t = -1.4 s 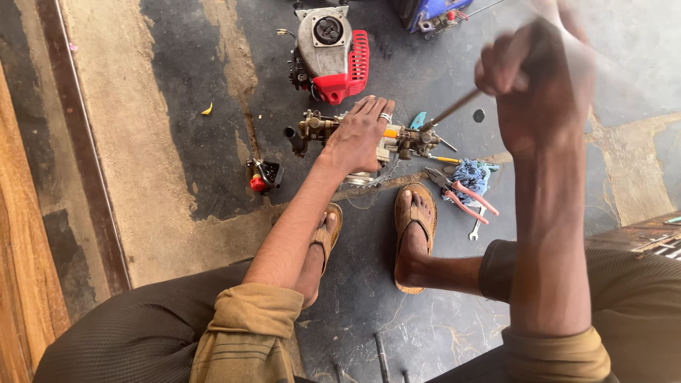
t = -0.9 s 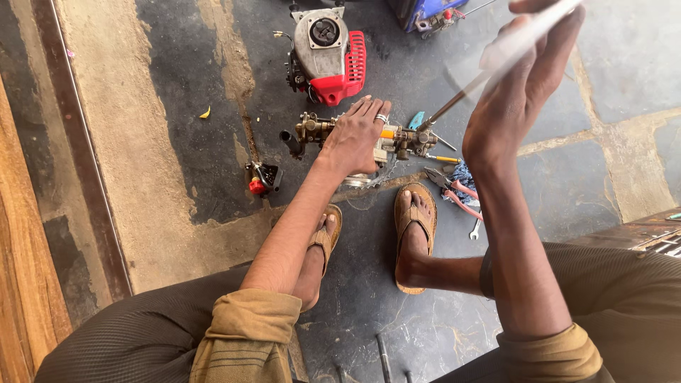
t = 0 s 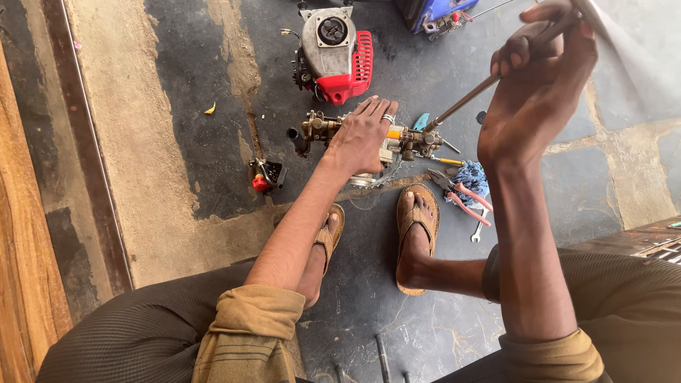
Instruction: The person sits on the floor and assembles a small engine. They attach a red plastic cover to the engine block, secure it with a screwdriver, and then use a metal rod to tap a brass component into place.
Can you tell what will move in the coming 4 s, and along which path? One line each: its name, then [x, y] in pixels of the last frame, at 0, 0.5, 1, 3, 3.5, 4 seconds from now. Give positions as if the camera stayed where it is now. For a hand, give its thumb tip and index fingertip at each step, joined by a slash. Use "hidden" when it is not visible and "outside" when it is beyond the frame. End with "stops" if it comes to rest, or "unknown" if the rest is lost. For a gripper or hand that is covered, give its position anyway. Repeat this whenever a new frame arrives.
metal T-handle socket wrench: [493, 80] [520, 66] [428, 65] hidden hidden hidden
metal and brass pump assembly with orange tube: [372, 144] [373, 144] [375, 139] [356, 152] [369, 144] [368, 140]
left hand: [372, 155]/[390, 100] [370, 153]/[391, 97] [378, 145]/[403, 103] [382, 169]/[345, 146] [386, 170]/[349, 146] [388, 168]/[349, 146]
right hand: [591, 37]/[533, 34] [649, 48]/[586, 29] [533, 30]/[485, 30] [288, 5]/[295, 26] unknown

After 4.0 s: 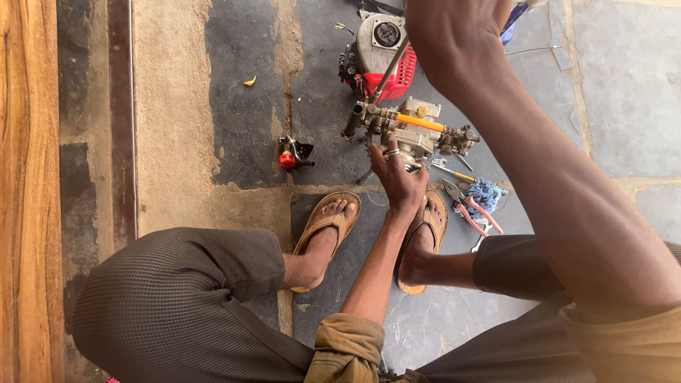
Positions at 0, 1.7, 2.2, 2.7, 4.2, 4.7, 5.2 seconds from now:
metal T-handle socket wrench: hidden hidden hidden [370, 55] [370, 76] hidden hidden
metal and brass pump assembly with orange tube: [412, 131] [400, 137] [399, 136] [396, 136] [387, 141] [384, 145] [377, 154]
left hand: [424, 162]/[393, 132] [417, 164]/[377, 139] [417, 163]/[378, 141] [416, 163]/[373, 141] [411, 154]/[417, 130] [410, 164]/[421, 133] [425, 166]/[431, 138]

